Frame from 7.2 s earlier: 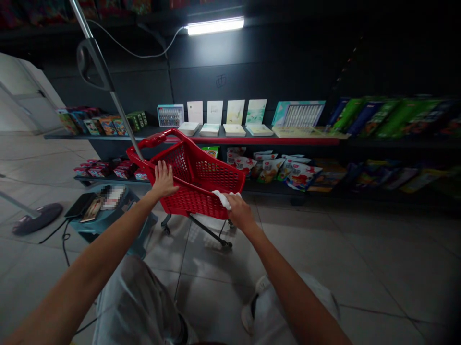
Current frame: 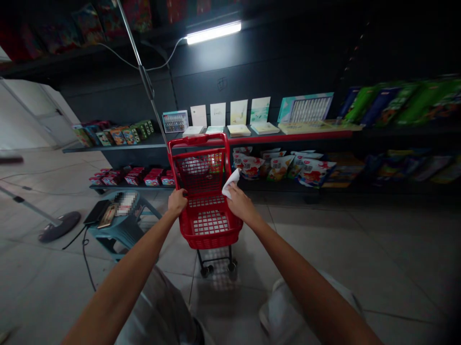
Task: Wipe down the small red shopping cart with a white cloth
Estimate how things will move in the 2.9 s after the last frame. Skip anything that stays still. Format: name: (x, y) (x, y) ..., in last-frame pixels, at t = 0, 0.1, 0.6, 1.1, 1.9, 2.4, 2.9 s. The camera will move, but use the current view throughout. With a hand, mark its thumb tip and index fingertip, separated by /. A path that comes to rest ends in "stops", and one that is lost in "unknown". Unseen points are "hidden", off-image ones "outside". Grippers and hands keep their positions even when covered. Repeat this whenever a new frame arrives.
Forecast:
small red shopping cart: (206, 195) (206, 196) (210, 201) (217, 203) (224, 204) (225, 204) (225, 210)
white cloth: (231, 182) (230, 179) (234, 171) (244, 171) (260, 171) (257, 173) (251, 174)
left hand: (182, 198)/(187, 193) (183, 198)/(187, 195) (183, 202)/(190, 199) (189, 201)/(196, 199) (200, 197)/(197, 186) (200, 183)/(191, 174) (192, 176)/(190, 177)
right hand: (228, 197)/(224, 186) (227, 194)/(224, 184) (230, 184)/(228, 175) unknown

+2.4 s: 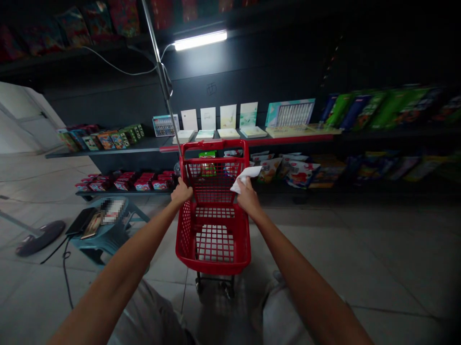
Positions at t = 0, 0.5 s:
left hand: (189, 188)/(180, 179) (181, 181)/(179, 182)

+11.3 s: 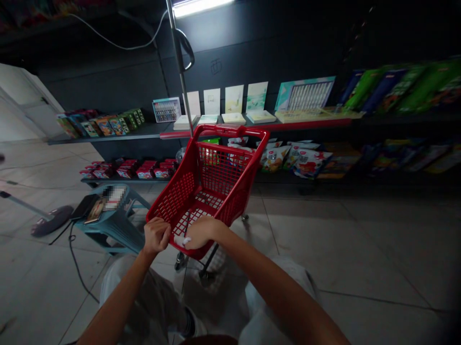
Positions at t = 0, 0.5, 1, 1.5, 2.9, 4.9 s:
small red shopping cart: (210, 192) (203, 192) (204, 195) (208, 195) (207, 187) (212, 181)
white cloth: hidden hidden (182, 237) (184, 234) (231, 165) (235, 198)
left hand: (169, 228)/(165, 239) (165, 232)/(160, 240) (157, 231)/(152, 239) (156, 228)/(152, 236) (158, 201)/(159, 208) (170, 190)/(166, 184)

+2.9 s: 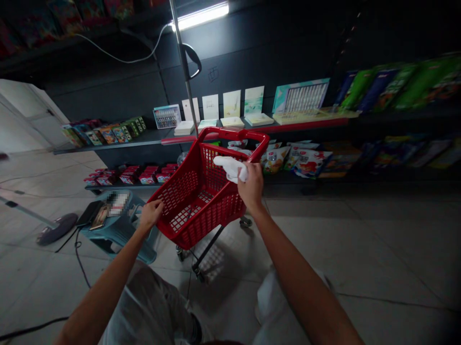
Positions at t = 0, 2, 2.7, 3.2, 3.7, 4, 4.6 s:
small red shopping cart: (209, 190) (214, 183) (212, 184) stops
white cloth: (231, 168) (237, 200) (197, 235) (217, 211) (234, 190) (201, 194) (214, 183)
left hand: (162, 205)/(162, 212) (173, 194)/(168, 188) (173, 196)/(166, 188) (173, 195)/(167, 187) (174, 194)/(167, 187) (176, 191)/(175, 179) (200, 213)/(200, 213)
right hand: (243, 170)/(241, 165) (228, 205)/(230, 203) (192, 238)/(194, 234) unknown

